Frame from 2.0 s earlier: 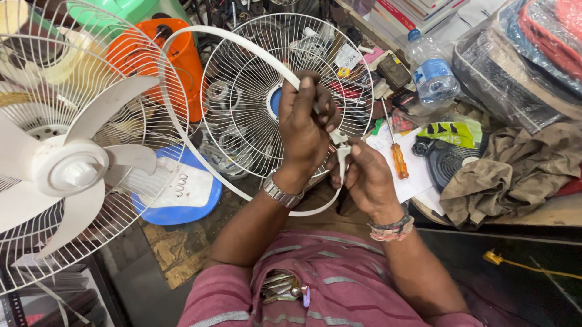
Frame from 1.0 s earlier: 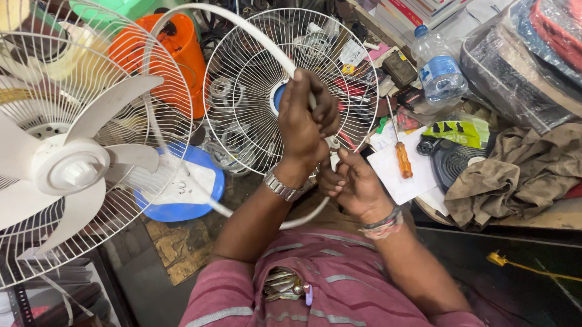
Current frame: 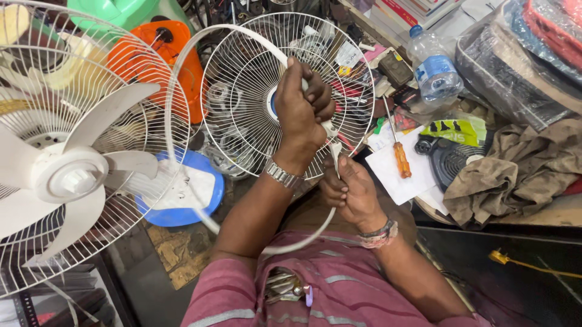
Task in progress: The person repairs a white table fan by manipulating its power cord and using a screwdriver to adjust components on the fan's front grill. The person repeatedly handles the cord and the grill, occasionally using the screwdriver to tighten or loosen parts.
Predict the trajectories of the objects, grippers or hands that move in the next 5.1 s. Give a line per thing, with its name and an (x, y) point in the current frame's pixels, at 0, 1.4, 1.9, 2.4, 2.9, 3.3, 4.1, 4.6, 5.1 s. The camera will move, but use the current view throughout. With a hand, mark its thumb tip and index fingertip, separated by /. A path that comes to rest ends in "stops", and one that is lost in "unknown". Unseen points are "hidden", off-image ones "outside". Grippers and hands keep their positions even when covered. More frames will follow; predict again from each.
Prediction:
white plastic fan guard ring: (253, 138) (235, 90) (241, 90) (268, 108) (265, 137) (254, 100) (322, 198) (327, 196) (335, 197)
left hand: (287, 59)/(306, 76) (319, 103)/(336, 116) (327, 87)/(338, 108) (352, 110)/(362, 112) (307, 233)/(312, 177) (201, 145)/(178, 55) (282, 168)/(287, 144) (282, 161)/(279, 142) (280, 161)/(278, 151)
right hand: (344, 157)/(332, 166) (359, 151)/(338, 144) (351, 148)/(335, 139) (365, 130)/(332, 112) (355, 110)/(341, 95) (387, 38)/outside (322, 160)/(312, 144) (317, 157)/(314, 143) (317, 160)/(306, 147)

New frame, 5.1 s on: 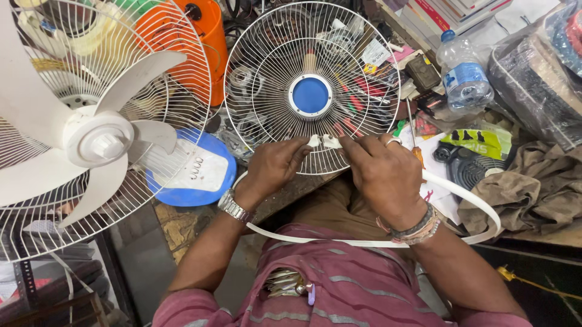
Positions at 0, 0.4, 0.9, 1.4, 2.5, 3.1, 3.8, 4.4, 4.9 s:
white plastic fan guard ring: (364, 192) (367, 202) (350, 192) (358, 190) (359, 191) (366, 190) (366, 193) (376, 196) (374, 193)
left hand: (310, 151)/(309, 141) (303, 151)/(304, 134) (305, 151)/(310, 147) (314, 138)/(319, 127) (325, 139)/(324, 129) (328, 137)/(331, 136) (331, 140)/(334, 145) (340, 139)/(338, 133) (339, 140)/(338, 132)
right hand: (351, 153)/(342, 138) (350, 151)/(345, 141) (350, 154)/(350, 138) (351, 142)/(347, 126) (349, 148)/(349, 131) (354, 150)/(351, 128) (370, 150)/(357, 133) (358, 151)/(356, 126) (361, 150)/(357, 123)

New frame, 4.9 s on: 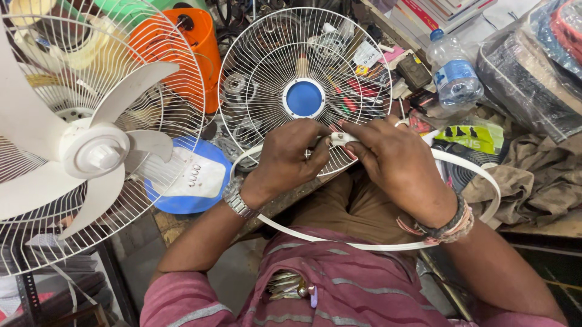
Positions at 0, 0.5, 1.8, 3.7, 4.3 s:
white plastic fan guard ring: (364, 192) (357, 191) (359, 190) (20, 144) (41, 147)
left hand: (327, 141)/(326, 134) (320, 140)/(323, 147) (334, 150)/(327, 129) outside outside
right hand: (349, 150)/(343, 124) (344, 155)/(339, 135) (364, 147)/(354, 126) (149, 8)/(165, 20) (193, 43)/(187, 39)

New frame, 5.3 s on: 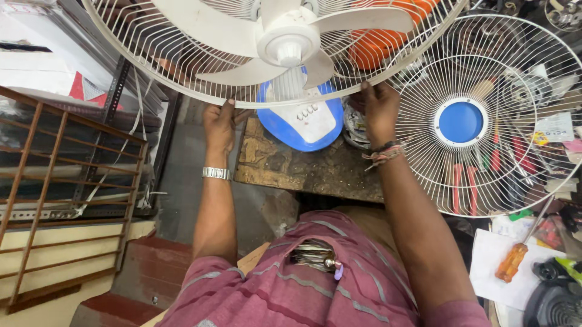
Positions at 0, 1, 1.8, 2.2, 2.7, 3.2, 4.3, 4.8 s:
white plastic fan guard ring: (276, 27) (300, 26) (273, 22) (262, 13) (347, 92) (480, 227) (450, 218) (445, 214)
left hand: (231, 99)/(237, 95) (233, 100)/(242, 104) (237, 103)/(245, 102) (183, 85)/(173, 74) (164, 102)/(148, 80) (449, 186)/(493, 153) (472, 185)/(477, 175) (472, 178)/(475, 170)
right hand: (364, 82)/(359, 83) (363, 84)/(358, 86) (361, 87)/(355, 92) (398, 79)/(401, 69) (517, 119)/(534, 87) (556, 233)/(572, 207) (497, 210)/(521, 188) (500, 202)/(518, 184)

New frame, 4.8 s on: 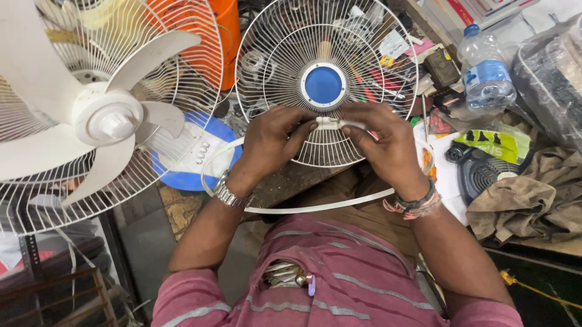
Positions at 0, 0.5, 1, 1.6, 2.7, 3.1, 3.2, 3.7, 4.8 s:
white plastic fan guard ring: (316, 166) (319, 167) (319, 167) (319, 167) (323, 167) (327, 165) (326, 166) (333, 169) (342, 167)
left hand: (315, 126)/(313, 118) (318, 126)/(316, 118) (318, 125)/(315, 118) (317, 126)/(315, 118) (294, 124)/(296, 110) (292, 121)/(287, 96) (296, 124)/(292, 98) (297, 121)/(297, 109) (306, 108)/(311, 99)
right hand: (344, 130)/(342, 110) (343, 126)/(341, 113) (341, 125)/(340, 114) (341, 125)/(342, 115) (352, 133)/(355, 125) (364, 126)/(365, 116) (354, 132)/(355, 123) (334, 138)/(342, 137) (335, 122)/(344, 119)

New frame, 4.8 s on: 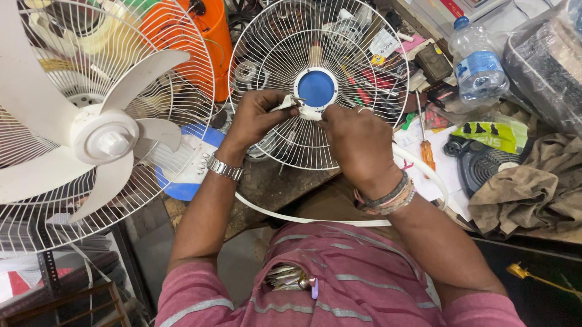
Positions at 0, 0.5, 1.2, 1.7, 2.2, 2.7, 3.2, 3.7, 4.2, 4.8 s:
left hand: (294, 113)/(298, 103) (303, 122)/(305, 106) (308, 128)/(310, 113) (306, 128)/(309, 112) (307, 127)/(309, 112) (313, 128)/(313, 115) stops
right hand: (321, 124)/(330, 121) (332, 118)/(336, 113) (321, 125)/(315, 114) (322, 124)/(321, 116) (321, 134)/(316, 120) (329, 124)/(327, 115) (329, 124)/(327, 114) (328, 125)/(322, 113) (327, 128)/(323, 115) (326, 133)/(321, 117)

